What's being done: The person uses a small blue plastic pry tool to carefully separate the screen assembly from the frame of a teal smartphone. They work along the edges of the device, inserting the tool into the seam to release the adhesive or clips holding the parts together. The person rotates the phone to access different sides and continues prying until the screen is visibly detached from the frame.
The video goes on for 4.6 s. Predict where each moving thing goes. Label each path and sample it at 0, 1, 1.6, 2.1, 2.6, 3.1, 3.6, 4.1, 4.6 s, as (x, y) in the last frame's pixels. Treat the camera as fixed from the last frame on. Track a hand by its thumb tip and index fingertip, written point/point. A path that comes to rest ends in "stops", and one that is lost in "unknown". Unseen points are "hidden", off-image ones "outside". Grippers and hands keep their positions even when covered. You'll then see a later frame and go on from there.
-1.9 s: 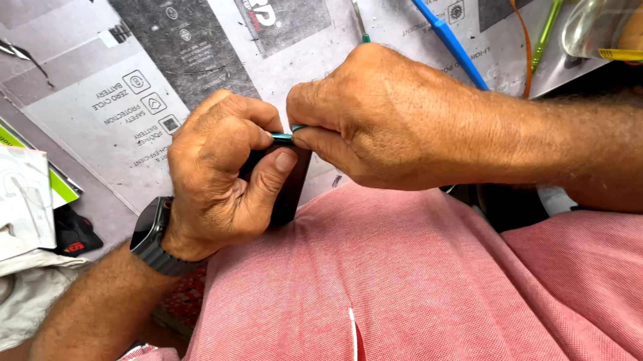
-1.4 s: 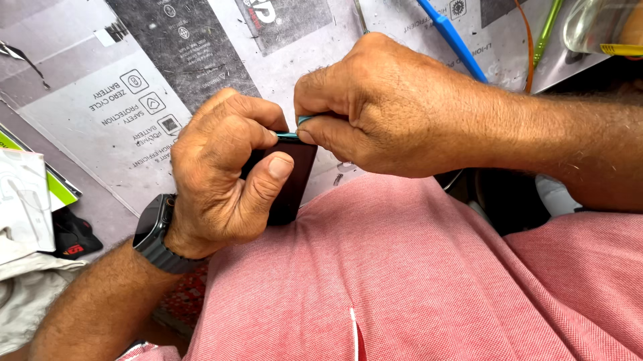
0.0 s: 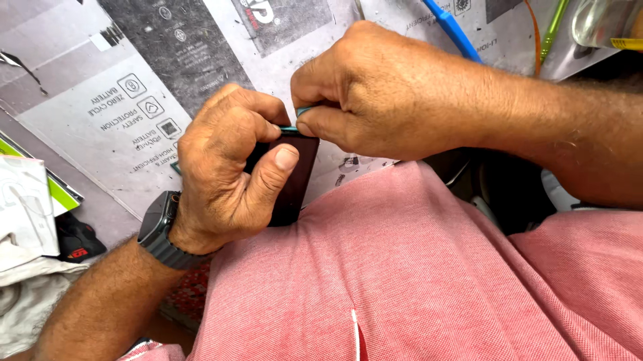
teal smartphone: (287, 176) (281, 172) (275, 177) (269, 178) (256, 187) (245, 188) (201, 131) (220, 132) (229, 128)
small blue plastic pry pick: (303, 112) (309, 114) (348, 67) (321, 40) stops
green tester screwdriver: (360, 12) (360, 12) (360, 12) (402, 61) (391, 150) (339, 64) (341, 86) stops
left hand: (298, 147)/(274, 144) (286, 150)/(257, 142) (257, 148)/(250, 138) (267, 172)/(270, 137) (231, 158)/(289, 137) (206, 145)/(272, 134) (53, 120)/(129, 40) (153, 132)/(148, 36) (152, 124)/(149, 34)
right hand: (308, 122)/(327, 126) (306, 130)/(321, 134) (340, 77)/(346, 55) (397, 75)/(394, 39) (396, 135)/(367, 112) (343, 105)/(350, 72) (273, 211)/(246, 84) (286, 208)/(224, 72) (274, 195)/(225, 63)

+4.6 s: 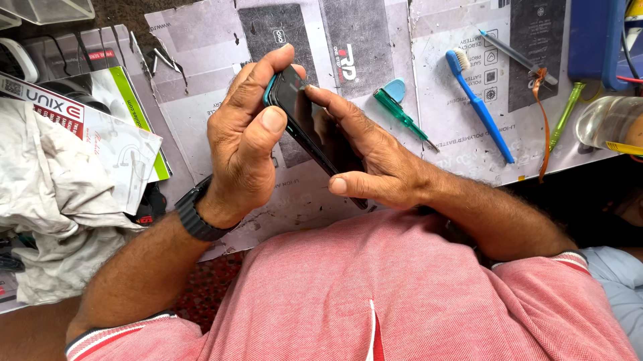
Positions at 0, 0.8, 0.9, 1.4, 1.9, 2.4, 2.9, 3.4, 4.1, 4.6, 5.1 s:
teal smartphone: (313, 132) (313, 133) (313, 132) (303, 134) (323, 158) (334, 166) (334, 163) (346, 163) (353, 155) (362, 155) (355, 164)
left hand: (274, 114)/(284, 62) (271, 123)/(285, 64) (272, 125)/(285, 64) (307, 162)/(275, 64) (328, 193)/(307, 94) (344, 196)/(316, 108) (364, 187)/(312, 111) (367, 194)/(343, 143) (378, 193)/(350, 132) (379, 190)/(358, 130) (373, 216)/(329, 117)
right hand: (331, 191)/(318, 93) (333, 192)/(325, 91) (333, 193)/(326, 92) (319, 208)/(322, 96) (342, 194)/(314, 138) (342, 193)/(329, 139) (342, 194)/(351, 153) (346, 189)/(368, 162) (357, 182)/(385, 158) (357, 191)/(391, 160) (356, 179)/(382, 146)

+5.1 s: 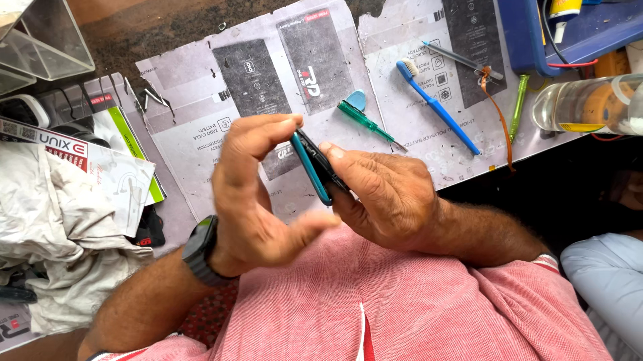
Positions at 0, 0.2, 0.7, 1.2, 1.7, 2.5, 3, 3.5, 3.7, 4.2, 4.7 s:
teal smartphone: (316, 166) (314, 166) (297, 166) (300, 178) (301, 170) (306, 180) (311, 136) (309, 135) (311, 142) (315, 136) (342, 147)
left hand: (337, 210)/(285, 127) (303, 164)/(290, 128) (296, 172)/(276, 135) (278, 180)/(264, 152) (292, 173)/(291, 144) (287, 169)/(273, 152) (340, 171)/(286, 100) (320, 155)/(294, 88) (324, 141)/(302, 80) (327, 124)/(308, 79) (351, 158)/(324, 110)
right hand: (325, 182)/(335, 149) (328, 176)/(330, 142) (309, 184)/(308, 144) (293, 194)/(316, 135) (308, 190)/(320, 145) (323, 190)/(329, 145) (321, 159)/(321, 105) (317, 152)/(312, 79) (317, 122)/(295, 79) (302, 95)/(307, 94) (351, 170)/(346, 124)

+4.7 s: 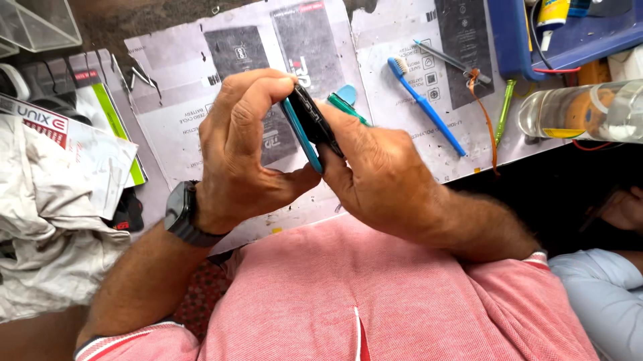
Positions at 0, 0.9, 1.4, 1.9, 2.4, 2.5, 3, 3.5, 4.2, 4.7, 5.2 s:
teal smartphone: (309, 125) (305, 122) (309, 119) (302, 138) (298, 136) (299, 135) (292, 112) (284, 113) (287, 111) (283, 104) (287, 103)
left hand: (321, 138)/(286, 83) (325, 147)/(309, 122) (328, 160)/(323, 140) (315, 198)/(315, 198) (317, 195)/(309, 200) (318, 199)/(312, 200) (301, 161)/(271, 75) (299, 164)/(261, 68) (306, 167)/(269, 67) (304, 155)/(263, 60) (304, 153)/(263, 55)
right hand: (320, 150)/(313, 101) (342, 189)/(313, 119) (350, 161)/(299, 92) (348, 198)/(288, 116) (343, 198)/(286, 111) (343, 196)/(289, 107) (316, 179)/(297, 75) (308, 180)/(290, 78) (307, 181)/(289, 75) (310, 175)/(288, 77) (313, 170)/(288, 72)

